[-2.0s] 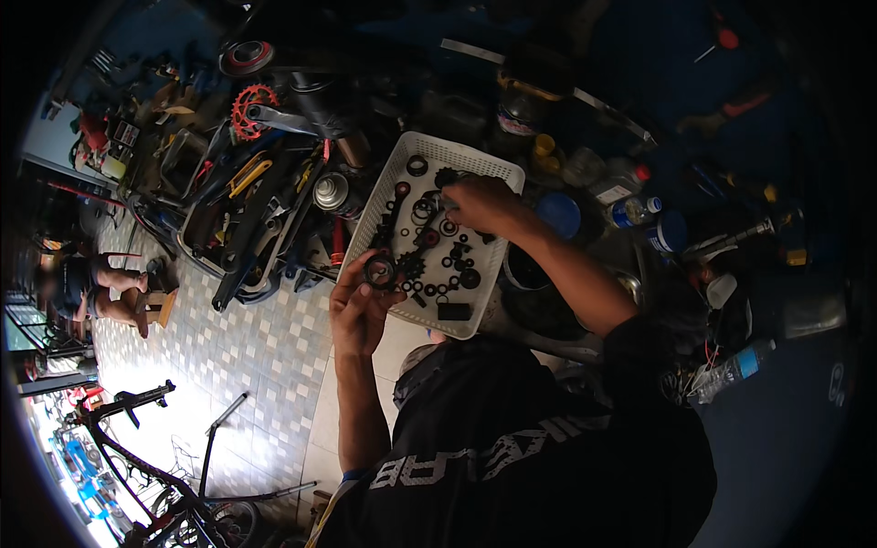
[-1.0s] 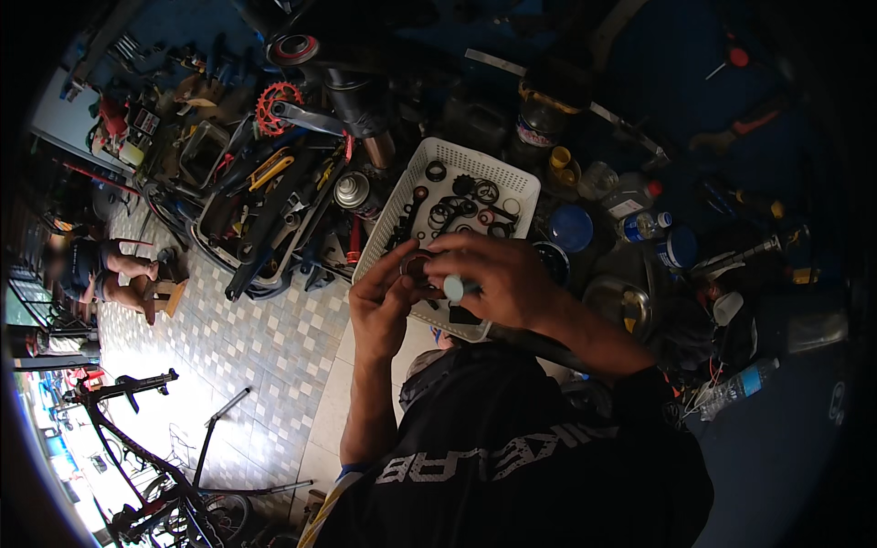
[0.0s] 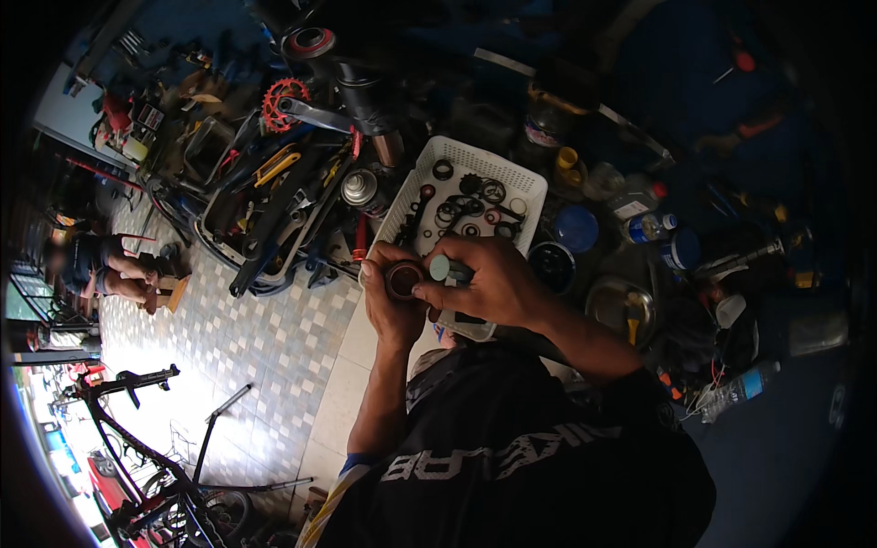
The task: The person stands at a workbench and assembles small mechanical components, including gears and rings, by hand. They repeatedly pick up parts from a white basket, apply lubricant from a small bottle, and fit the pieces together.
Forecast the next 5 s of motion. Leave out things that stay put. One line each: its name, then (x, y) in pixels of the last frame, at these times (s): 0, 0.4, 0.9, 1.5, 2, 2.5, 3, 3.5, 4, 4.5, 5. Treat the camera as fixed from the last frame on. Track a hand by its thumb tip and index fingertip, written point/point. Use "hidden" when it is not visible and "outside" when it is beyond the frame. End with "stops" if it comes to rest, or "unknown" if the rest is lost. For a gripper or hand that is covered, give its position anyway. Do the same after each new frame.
black bearing cup: (404, 279) (402, 287) (402, 294) (392, 292) (397, 290) (388, 284) (389, 280) (388, 275) (382, 267) (389, 267) (404, 278)
screwdriver with pale green handle: (444, 270) (429, 272) (421, 274) (415, 263) (419, 258) (423, 270) (434, 304) (443, 279) (457, 259) (442, 274) (417, 274)
left hand: (354, 262)/(408, 261) (362, 262)/(404, 270) (362, 276)/(398, 278) (347, 280)/(387, 272) (354, 278)/(396, 268) (348, 264)/(389, 262) (347, 260)/(388, 265) (351, 251)/(385, 258) (334, 253)/(371, 249) (376, 230)/(401, 239) (397, 239)/(426, 253)
right hand: (422, 296)/(437, 271) (409, 307)/(433, 275) (414, 315)/(421, 278) (391, 301)/(392, 267) (400, 303)/(402, 267) (398, 297)/(406, 260) (420, 317)/(399, 267) (426, 302)/(401, 257) (431, 290)/(400, 260) (441, 279)/(417, 263) (436, 289)/(420, 247)

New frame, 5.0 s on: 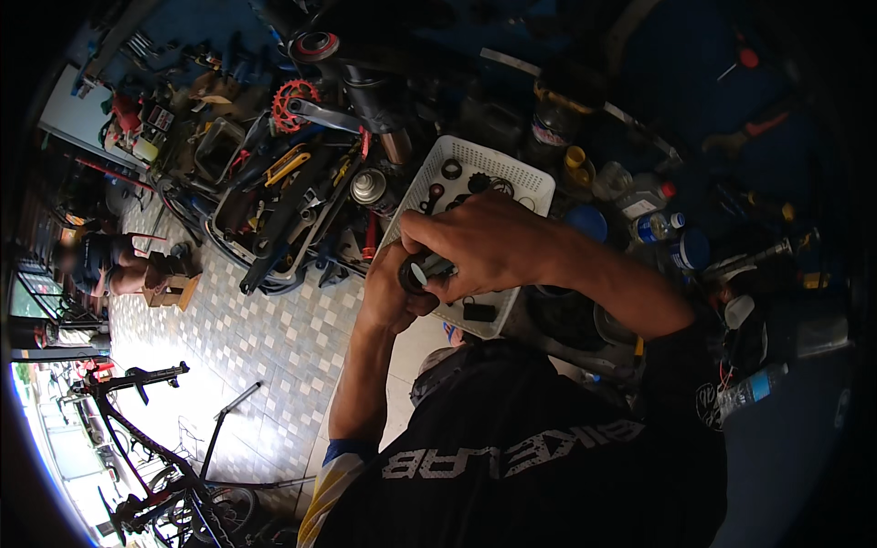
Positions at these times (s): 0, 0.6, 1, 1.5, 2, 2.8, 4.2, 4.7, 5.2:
black bearing cup: (412, 275) (416, 275) (420, 267) (401, 254) (397, 252) (396, 256) (433, 257) (436, 253) (458, 240)
screwdriver with pale green handle: (425, 271) (427, 254) (438, 226) (471, 246) (458, 273) (472, 260) (568, 293) (570, 291) (533, 299)
left hand: (405, 237)/(434, 251) (445, 270)/(416, 231) (412, 243)/(418, 235) (377, 228)/(407, 235) (354, 237)/(392, 240) (366, 223)/(392, 240) (407, 256)/(427, 240) (411, 252)/(430, 235) (442, 247)/(451, 219)
right hand: (444, 286)/(427, 244) (427, 283)/(432, 240) (422, 256)/(419, 240) (460, 261)/(433, 226) (446, 298)/(416, 239) (472, 253)/(431, 237) (568, 312)/(553, 263) (571, 308)/(561, 265) (532, 312)/(480, 251)

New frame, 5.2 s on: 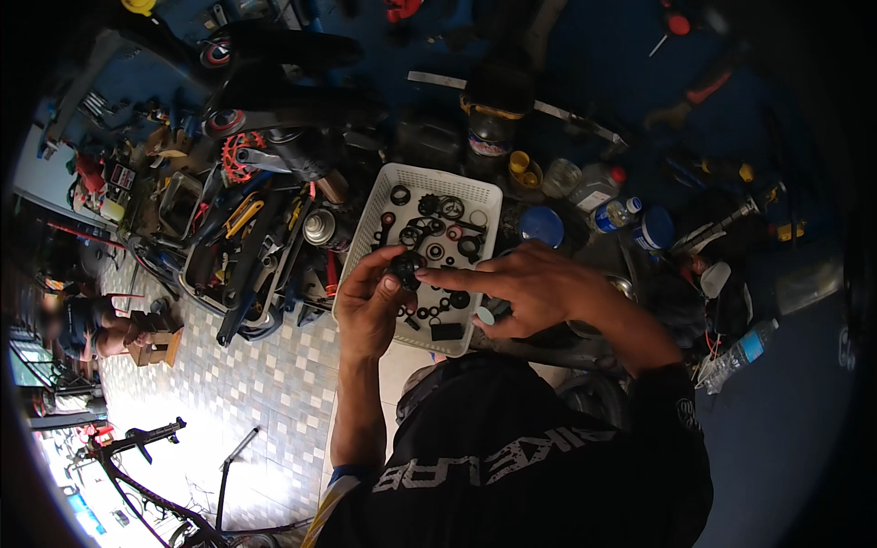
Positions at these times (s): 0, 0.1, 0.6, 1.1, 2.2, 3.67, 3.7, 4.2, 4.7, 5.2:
black bearing cup: (407, 269) (406, 266) (400, 265) (399, 264) (403, 255) (389, 239) (387, 237) (387, 262) hidden hidden
screwdriver with pale green handle: (488, 314) (483, 309) (484, 298) (483, 278) (485, 276) (475, 290) (482, 293) (535, 235) (556, 227) (605, 213)
left hand: (392, 278)/(398, 249) (391, 277)/(397, 247) (383, 275)/(390, 243) (390, 283)/(386, 242) (375, 234)/(401, 245) (381, 251)/(368, 230) (381, 252)/(367, 232) (384, 266)/(383, 252) (398, 215)/(399, 204) (393, 211)/(394, 191)
right hand: (491, 326)/(428, 277) (484, 320)/(421, 274) (482, 311)/(424, 267) (469, 320)/(410, 262) (486, 280)/(422, 256) (476, 321)/(422, 267) (481, 325)/(425, 275) (515, 254)/(502, 193) (532, 239)/(525, 182) (584, 219)/(555, 183)

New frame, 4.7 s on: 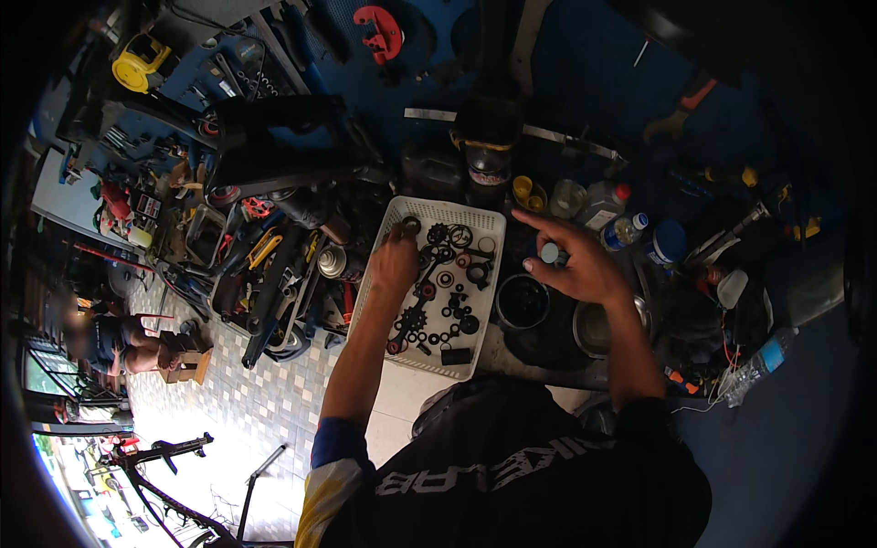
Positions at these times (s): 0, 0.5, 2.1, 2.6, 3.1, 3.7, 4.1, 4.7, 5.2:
black bearing cup: (410, 225) (412, 236) (412, 341) (408, 329) (386, 322) (360, 341) (349, 348) (352, 354) (354, 359)
screwdriver with pale green handle: (551, 253) (594, 238) (513, 320) (510, 335) (505, 231) hidden hidden hidden hidden
left hand: (409, 245)/(409, 234) (404, 241)/(403, 223) (397, 333)/(434, 314) (391, 319)/(431, 310) (371, 326)/(396, 297) (361, 348)/(364, 320) (360, 354)/(363, 315) (364, 356)/(367, 317) (365, 361)/(368, 321)
right hand: (528, 267)/(517, 212) (569, 248)/(545, 211) (580, 291)/(485, 337) (571, 302)/(481, 351) (512, 247)/(443, 184) (450, 277)/(450, 266) (450, 275)/(439, 258) (455, 272)/(442, 254) (458, 275)/(441, 252)

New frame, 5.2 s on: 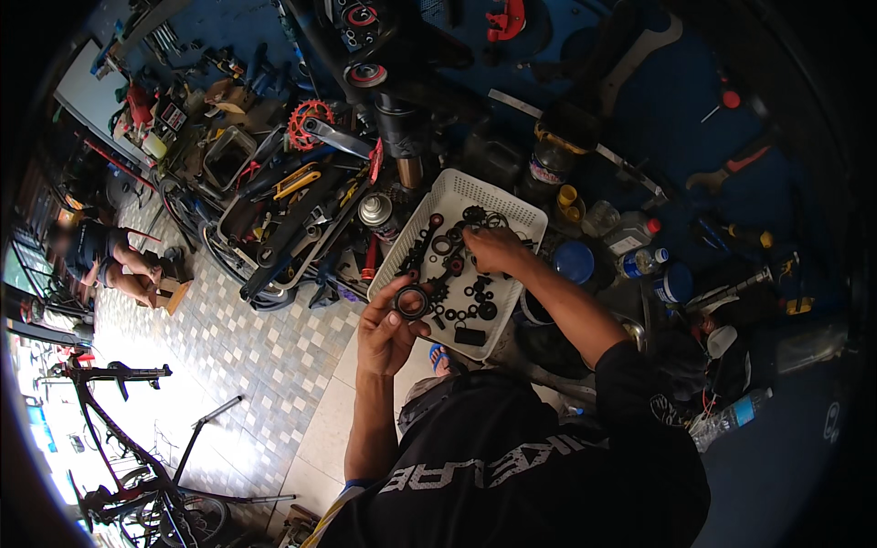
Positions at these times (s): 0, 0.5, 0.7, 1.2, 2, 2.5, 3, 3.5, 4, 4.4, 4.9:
black bearing cup: (411, 301) (415, 296) (421, 289) (430, 284) (426, 287) (422, 283) (423, 296) (420, 301) (418, 301) (418, 302) (411, 293)
screwdriver with pale green handle: hidden (484, 239) (488, 222) (456, 269) (457, 272) (464, 265) (459, 276) (449, 284) (443, 283) stops
left hand: (394, 316)/(403, 277) (396, 309)/(408, 272) (402, 301)/(411, 270) (418, 293)/(422, 264) (419, 292)/(423, 268) (401, 282)/(417, 259) (371, 266)/(413, 273) (395, 269)/(407, 280) (394, 270)/(407, 282) (392, 270)/(407, 284) (385, 264)/(403, 275)
right hand: (484, 261)/(473, 236) (486, 247)/(484, 237) (466, 238)/(469, 228) (439, 277)/(446, 266) (436, 292)/(438, 273) (433, 284)/(433, 271) (429, 296)/(432, 275) (423, 318)/(427, 285) (420, 316)/(427, 283) (422, 316)/(426, 284) (418, 306)/(418, 265)

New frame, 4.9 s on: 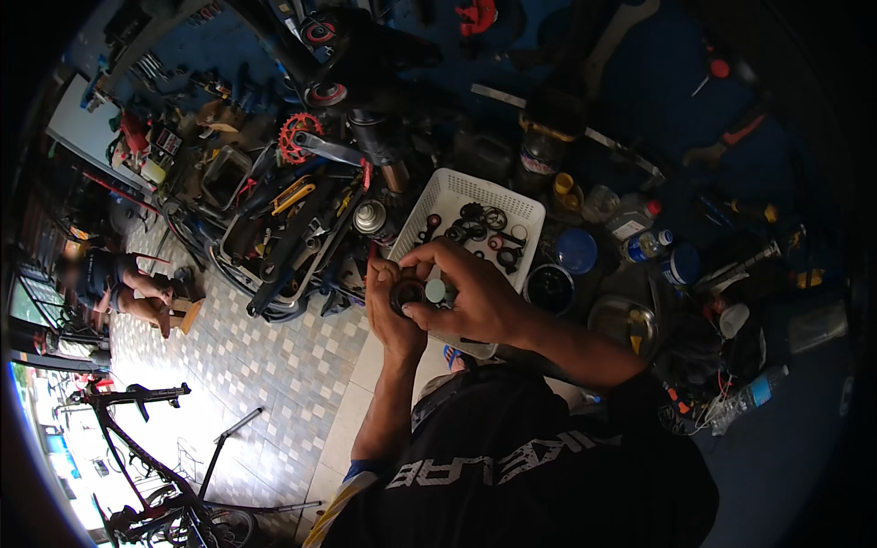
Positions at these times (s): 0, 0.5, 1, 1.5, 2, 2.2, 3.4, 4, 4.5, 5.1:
screwdriver with pale green handle: (437, 292) (448, 310) (446, 314) (459, 301) (474, 294) (471, 292) (447, 258) (451, 263) (433, 275) (429, 264)
left hand: (379, 272)/(399, 280) (382, 276)/(402, 283) (376, 272)/(395, 284) (376, 270)/(392, 278) (364, 273)/(384, 277) (364, 278)/(382, 281) (376, 268)/(393, 270) (407, 259)/(395, 262) (398, 253)/(411, 263) (391, 255)/(408, 263)
right hand: (413, 311)/(410, 270) (419, 317)/(415, 289) (417, 321)/(410, 291) (427, 321)/(410, 290) (446, 318)/(418, 284) (445, 315)/(420, 286) (429, 294)/(431, 286) (428, 288)/(428, 265) (425, 305)/(428, 263) (419, 300)/(424, 257)

